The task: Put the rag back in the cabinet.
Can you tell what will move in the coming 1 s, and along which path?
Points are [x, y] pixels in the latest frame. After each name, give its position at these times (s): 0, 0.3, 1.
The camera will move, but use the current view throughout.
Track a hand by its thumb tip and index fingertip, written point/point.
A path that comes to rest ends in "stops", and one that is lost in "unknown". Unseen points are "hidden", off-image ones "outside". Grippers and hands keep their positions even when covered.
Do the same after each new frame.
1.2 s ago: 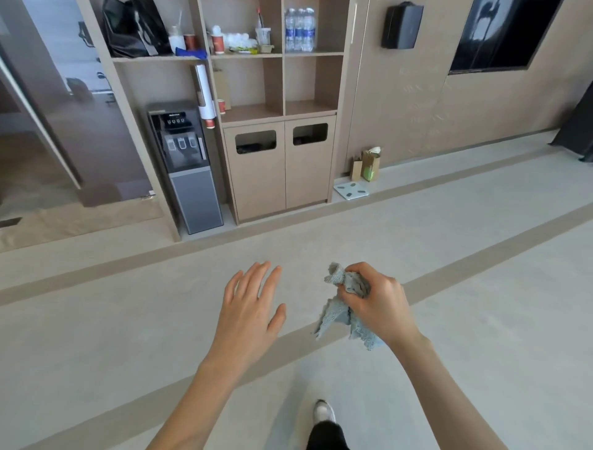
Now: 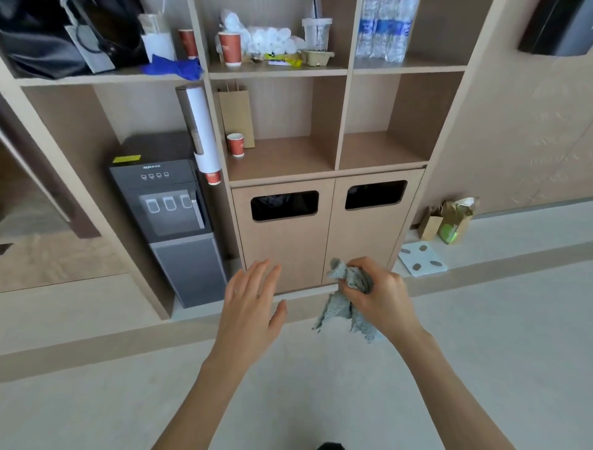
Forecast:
gray-green rag: [347, 299] [327, 214] [291, 153]
left hand: [283, 301]/[276, 271] [281, 220]/[275, 206] [265, 157]/[259, 148]
right hand: [343, 284]/[349, 272] [325, 206]/[327, 197] [290, 149]/[291, 144]

